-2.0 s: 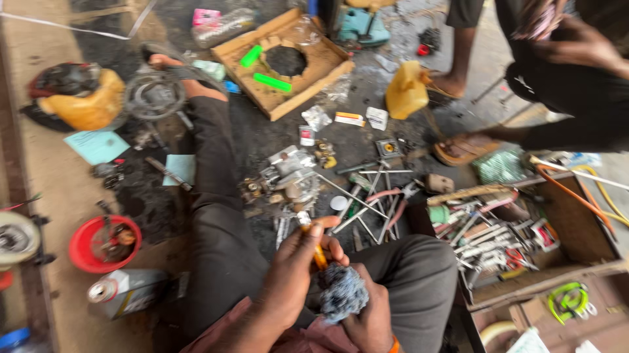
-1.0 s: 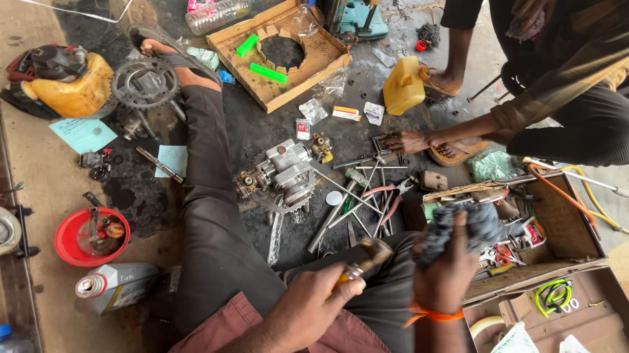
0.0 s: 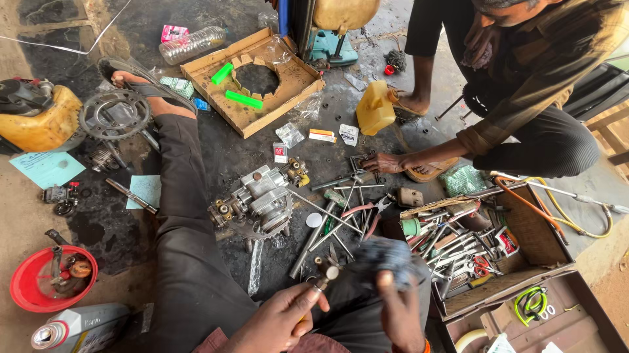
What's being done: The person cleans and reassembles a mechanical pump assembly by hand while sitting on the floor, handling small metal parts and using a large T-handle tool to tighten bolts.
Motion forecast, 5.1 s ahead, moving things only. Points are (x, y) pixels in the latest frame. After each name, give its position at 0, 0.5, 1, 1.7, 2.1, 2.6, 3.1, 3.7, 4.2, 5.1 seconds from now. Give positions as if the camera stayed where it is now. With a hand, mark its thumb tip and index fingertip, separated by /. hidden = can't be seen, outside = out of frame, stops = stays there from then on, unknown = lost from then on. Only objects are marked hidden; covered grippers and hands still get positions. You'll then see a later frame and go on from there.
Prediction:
yellow pump handle with brass ends: (301, 314) (302, 313) (298, 320) (282, 284) (276, 252) (252, 252) (260, 263) (253, 266) (244, 277) (302, 240)
blue-grey rag: (387, 263) (352, 284) (349, 278) (397, 262) (305, 316) (347, 295) (304, 306) (359, 259) (341, 249) (331, 272)
left hand: (313, 292)/(323, 312) (324, 299)/(316, 300) (307, 286)/(326, 311) (276, 249)/(293, 268) (255, 217)/(278, 230) (223, 223)/(247, 233) (233, 231)/(252, 244) (206, 236)/(227, 249) (207, 249)/(236, 252) (236, 245)/(238, 245)
right hand: (369, 274)/(369, 257) (355, 297)/(351, 265) (344, 285)/(339, 265) (399, 265)/(400, 247) (302, 310)/(292, 302) (340, 291)/(341, 279) (307, 317)/(306, 300) (347, 273)/(347, 252) (333, 257)/(339, 235) (333, 239)/(329, 223)

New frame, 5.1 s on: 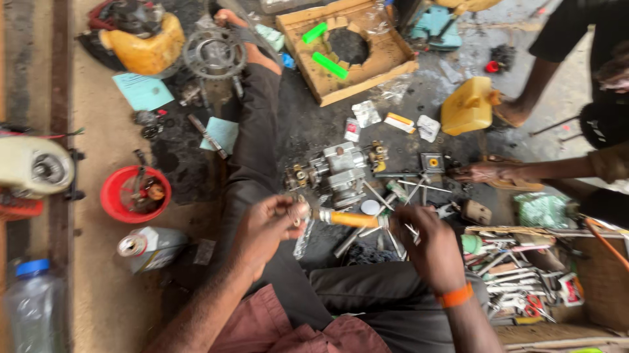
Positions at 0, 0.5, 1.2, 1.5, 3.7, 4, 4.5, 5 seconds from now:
yellow pump handle with brass ends: (352, 220) (346, 165) (338, 166) (339, 168) (355, 156) stops
red plastic strainer bowl: (136, 194) (136, 194) (136, 194) (136, 194) (150, 158) (273, 205) (419, 306) (416, 304)
handful of small metal bolts: hidden hidden hidden hidden (140, 159) (262, 196) (426, 290) (422, 297)
left hand: (302, 208)/(301, 208) (309, 175)/(301, 181) (297, 174)/(292, 172) (300, 172)/(289, 167) (116, 167)/(104, 165) (244, 203)/(232, 195) (410, 290)/(396, 280) (414, 292)/(395, 284)
right hand: (396, 230)/(396, 213) (380, 160)/(374, 147) (377, 161)/(371, 151) (373, 162)/(374, 147) (419, 249)/(423, 232) (410, 277)/(411, 259) (424, 318)/(418, 299) (460, 323)/(456, 313)

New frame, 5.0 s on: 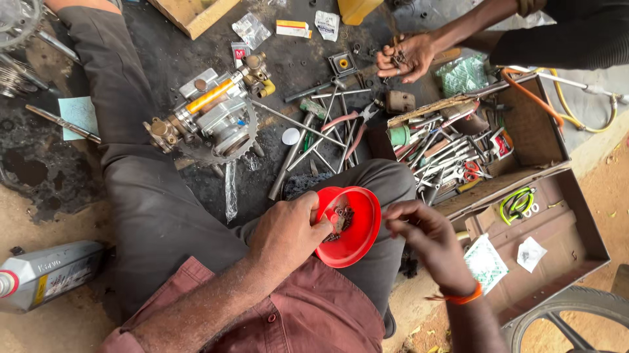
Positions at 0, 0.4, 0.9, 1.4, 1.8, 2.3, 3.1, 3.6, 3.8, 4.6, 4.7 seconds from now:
red plastic strainer bowl: (345, 226) (342, 224) (342, 222) (343, 222) (342, 220) (341, 219) (342, 220) (342, 222) (339, 221) outside outside
handful of small metal bolts: (340, 220) (339, 219) (338, 215) (339, 215) (338, 216) (339, 217) (392, 219) hidden hidden hidden hidden
left hand: (331, 218)/(312, 217) (330, 217)/(311, 214) (329, 215)/(310, 215) (328, 216)/(311, 217) (323, 212)/(307, 213) (320, 212)/(304, 217) (324, 214)/(306, 216) (324, 215)/(308, 217) (319, 211)/(304, 214) outside outside
right hand: (381, 230)/(378, 221) (349, 234)/(354, 226) (349, 226)/(354, 223) (346, 231)/(345, 219) (361, 235)/(359, 219) (371, 223)/(372, 215) (403, 208)/(385, 209) (357, 224)/(357, 218) (357, 228)/(356, 222) (319, 203)/(310, 204) (315, 199)/(310, 203)

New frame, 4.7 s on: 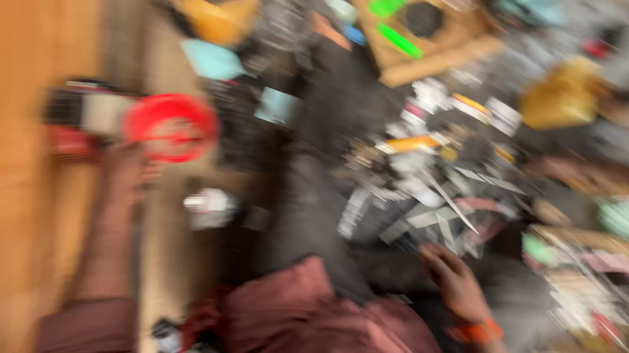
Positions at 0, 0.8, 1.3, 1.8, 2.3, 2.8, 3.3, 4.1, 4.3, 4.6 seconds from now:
blue-grey rag: hidden hidden hidden hidden hidden (415, 235) (467, 229) (444, 207) (444, 210) (443, 228)
red plastic strainer bowl: (170, 128) (194, 158) (209, 159) (215, 147) (224, 141) stops
handful of small metal bolts: hidden hidden hidden hidden (365, 235) (360, 240) (395, 225) hidden hidden hidden
left hand: (158, 141)/(158, 146) (172, 167)/(169, 165) (182, 163)/(180, 159) (190, 149)/(184, 148) (329, 206)/(350, 217) (358, 206)/(396, 222) (375, 181)/(434, 206) (424, 218)/(443, 226) (424, 216)/(444, 218) (432, 218)/(456, 215)
right hand: (435, 256)/(426, 256) (384, 215)/(394, 225) (382, 214)/(389, 213) (391, 217)/(386, 217) (381, 241)/(374, 234) (415, 228)/(441, 225) (477, 239)/(475, 231) (439, 222)/(445, 220) (439, 229)/(441, 226) (438, 235)/(450, 228)

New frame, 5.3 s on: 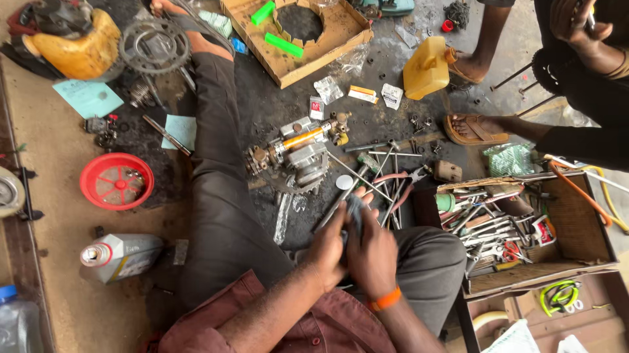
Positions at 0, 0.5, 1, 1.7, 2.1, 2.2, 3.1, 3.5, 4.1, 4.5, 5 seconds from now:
blue-grey rag: (353, 216) (361, 222) (348, 235) (363, 245) (364, 266) (376, 258) (352, 216) stops
handful of small metal bolts: hidden hidden hidden hidden hidden hidden (304, 241) (291, 237) (298, 244) (297, 249) (304, 255)
left hand: (343, 209)/(365, 198) (346, 217)/(360, 214) (345, 227)/(352, 227) (348, 229)/(358, 226) (338, 258)/(346, 255) (333, 252)/(340, 257) (293, 228)/(321, 221) (277, 226)/(307, 219) (291, 226)/(311, 230) (293, 230)/(308, 239) (296, 235)/(314, 243)
right hand: (355, 216)/(359, 211) (358, 214)/(366, 203) (361, 252)/(358, 224) (374, 255)/(373, 236) (379, 282)/(374, 257) (387, 268)/(386, 251) (323, 217)/(322, 215) (320, 214)/(318, 209) (332, 233)/(332, 228) (329, 237)/(331, 228) (395, 252)/(425, 230)

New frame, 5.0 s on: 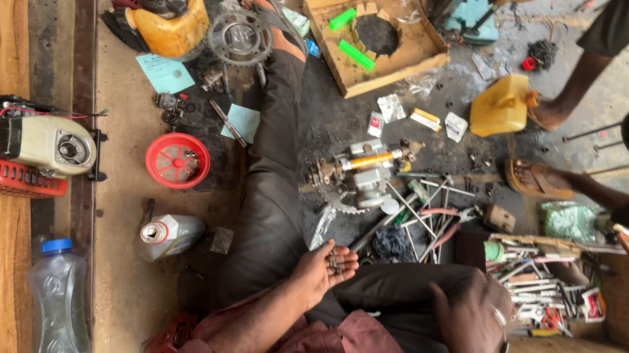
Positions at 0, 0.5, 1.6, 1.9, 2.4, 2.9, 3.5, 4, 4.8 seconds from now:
handful of small metal bolts: (333, 263) (355, 265) (361, 263) (363, 265) (331, 259) (328, 255) (328, 253) (326, 254) hidden
left hand: (329, 241)/(345, 253) (351, 245)/(369, 257) (358, 241)/(382, 246) (360, 240)/(386, 250) (335, 238)/(349, 252) (328, 234)/(343, 249) (328, 233)/(342, 248) (328, 233)/(341, 248) (400, 160)/(404, 128)
right hand: (429, 284)/(468, 270) (360, 278)/(368, 262) (393, 278)/(385, 263) (374, 282)/(377, 263) (421, 188)/(413, 190) (423, 160)/(418, 157) (409, 160)/(418, 164) (410, 159)/(420, 164) (410, 161)/(419, 154)

